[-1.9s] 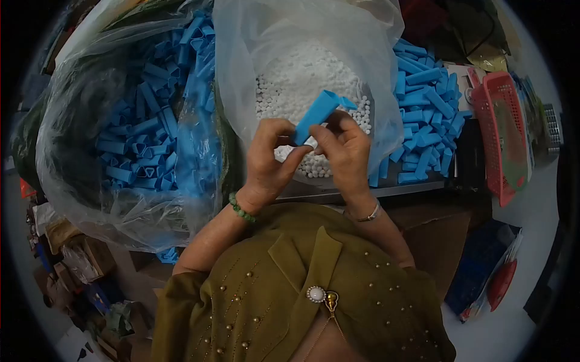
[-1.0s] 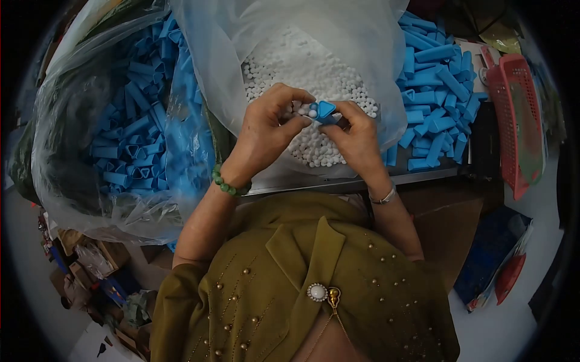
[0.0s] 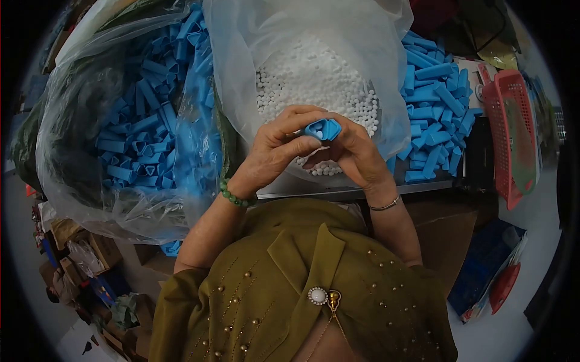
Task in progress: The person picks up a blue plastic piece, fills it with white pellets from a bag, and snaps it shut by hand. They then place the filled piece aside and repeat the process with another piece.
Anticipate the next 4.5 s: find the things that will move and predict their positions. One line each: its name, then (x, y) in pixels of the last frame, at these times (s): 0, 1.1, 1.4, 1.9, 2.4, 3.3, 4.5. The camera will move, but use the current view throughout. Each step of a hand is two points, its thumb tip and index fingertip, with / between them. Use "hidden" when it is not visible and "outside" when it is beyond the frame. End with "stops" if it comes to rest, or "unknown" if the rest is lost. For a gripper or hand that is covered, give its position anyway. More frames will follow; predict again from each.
blue triangular plastic tube: (323, 130) (430, 75) stops
blue triangular plastic tube: hidden hidden hidden (171, 84) (349, 137) (333, 122) (338, 125)
left hand: (315, 143)/(326, 120) (164, 93)/(164, 83) (190, 82)/(184, 72) (169, 113)/(162, 97) (297, 148)/(299, 119) (316, 125)/(325, 109) (312, 126)/(326, 106)
right hand: (338, 127)/(309, 118) (478, 79)/(471, 68) (462, 131)/(449, 105) (313, 148)/(302, 137) (346, 148)/(350, 139) (329, 135)/(329, 117) (334, 135)/(332, 119)

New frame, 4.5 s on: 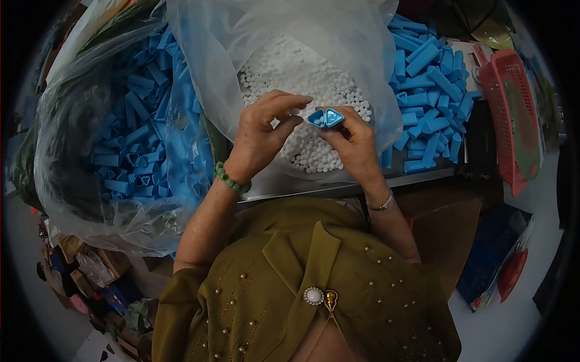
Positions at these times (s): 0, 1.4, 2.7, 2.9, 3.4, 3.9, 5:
blue triangular plastic tube: (326, 119) (454, 79) hidden hidden hidden hidden hidden
blue triangular plastic tube: hidden hidden (121, 113) (220, 122) (337, 142) (317, 126) (328, 124)
left hand: (298, 124)/(311, 102) (172, 128)/(166, 109) (110, 120)/(126, 95) (215, 135)/(227, 105) (290, 154)/(288, 112) (293, 129)/(295, 116) (306, 125)/(316, 94)
right hand: (323, 131)/(319, 115) (482, 71)/(473, 64) (317, 149)/(306, 144) (314, 140)/(302, 122) (350, 152)/(356, 146) (324, 138)/(324, 122) (318, 134)/(322, 122)

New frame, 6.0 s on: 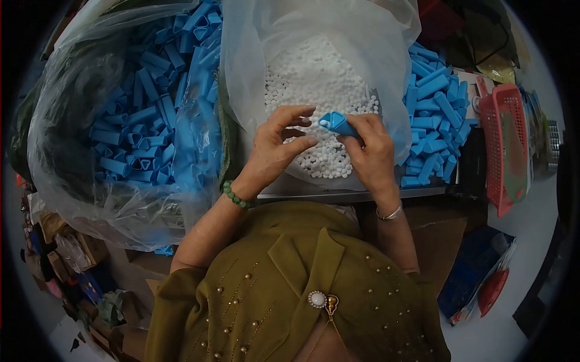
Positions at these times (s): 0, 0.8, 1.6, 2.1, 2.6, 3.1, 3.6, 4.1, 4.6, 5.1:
blue triangular plastic tube: (339, 125) (338, 140) (449, 87) hidden hidden hidden hidden hidden hidden hidden
blue triangular plastic tube: hidden hidden hidden hidden hidden (323, 190) (340, 158) (340, 128) stops
left hand: (313, 140)/(314, 108) (332, 149)/(345, 127) (285, 154)/(295, 123) (171, 70)/(172, 58) (151, 67)/(148, 57) (292, 185)/(316, 179) (300, 163)/(305, 132) (321, 132)/(324, 117) (327, 132)/(341, 113) (329, 135)/(346, 112)
right hand: (347, 135)/(345, 116) (346, 132)/(323, 123) (470, 92)/(461, 83) (465, 140)/(456, 118) (343, 142)/(330, 137) (326, 182)/(308, 173) (347, 166)/(352, 162) (336, 140)/(340, 125) (337, 139)/(339, 124) (335, 142)/(336, 130)

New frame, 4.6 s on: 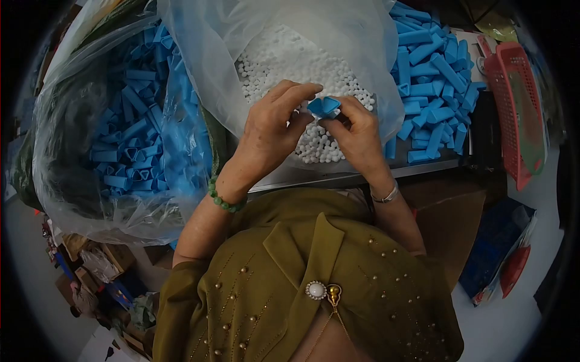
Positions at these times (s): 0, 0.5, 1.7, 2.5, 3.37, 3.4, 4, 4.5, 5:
blue triangular plastic tube: hidden hidden hidden hidden (260, 125) (269, 123) (320, 125) (325, 110) (324, 113)
left hand: (308, 115)/(318, 92) (309, 118)/(321, 91) (326, 138)/(329, 101) (155, 88)/(151, 78) (259, 145)/(253, 109) (269, 146)/(265, 109) (300, 131)/(300, 106) (305, 115)/(316, 92) (307, 113)/(322, 94)
right hand: (324, 120)/(323, 104) (322, 124)/(320, 110) (330, 117)/(318, 108) (461, 31)/(459, 23) (279, 145)/(269, 109) (285, 145)/(277, 109) (327, 134)/(331, 126) (328, 121)/(329, 102) (328, 121)/(325, 104)

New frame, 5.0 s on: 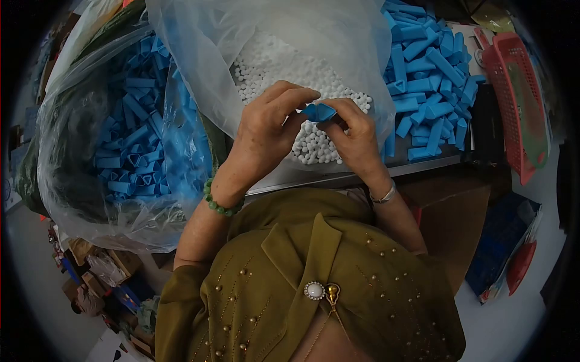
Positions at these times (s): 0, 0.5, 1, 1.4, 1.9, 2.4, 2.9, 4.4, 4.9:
blue triangular plastic tube: (319, 113) (314, 122) (307, 121) (349, 107) (332, 115) (329, 121) (309, 125) hidden hidden
left hand: (300, 115)/(314, 95) (298, 132)/(302, 100) (296, 136)/(305, 108) (302, 103)/(306, 89) (296, 112)/(303, 97) (308, 122)/(317, 95) (298, 137)/(309, 116) (116, 152)/(108, 147) (276, 142)/(269, 130)
right hand: (323, 121)/(320, 104) (312, 129)/(308, 108) (312, 129)/(299, 104) (338, 118)/(337, 100) (325, 126)/(323, 106) (317, 133)/(314, 111) (324, 129)/(304, 125) (335, 149)/(317, 138) (295, 114)/(288, 104)

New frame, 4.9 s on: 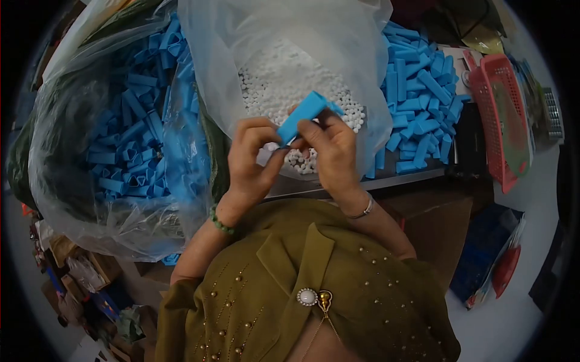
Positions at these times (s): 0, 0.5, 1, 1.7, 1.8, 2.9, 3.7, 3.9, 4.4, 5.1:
blue triangular plastic tube: (303, 117) (323, 136) (319, 124) (321, 130) (321, 129) (297, 150) hidden hidden hidden hidden
blue triangular plastic tube: hidden hidden hidden hidden hidden hidden hidden hidden (162, 149) (319, 135)
left hand: (280, 149)/(277, 136) (297, 151)/(298, 116) (302, 132)/(304, 114) (304, 126)/(315, 105) (301, 124)/(311, 101) (302, 166)/(307, 134) (140, 153)/(140, 138) (133, 151)/(133, 138) (119, 149)/(135, 131) (294, 144)/(297, 111)
right hand: (302, 123)/(294, 114) (329, 148)/(334, 142) (317, 136)/(315, 120) (315, 141)/(309, 121) (315, 140)/(309, 120) (305, 146)/(288, 132) (461, 66)/(455, 56) (470, 82)/(461, 68) (285, 153)/(268, 142) (325, 142)/(330, 137)

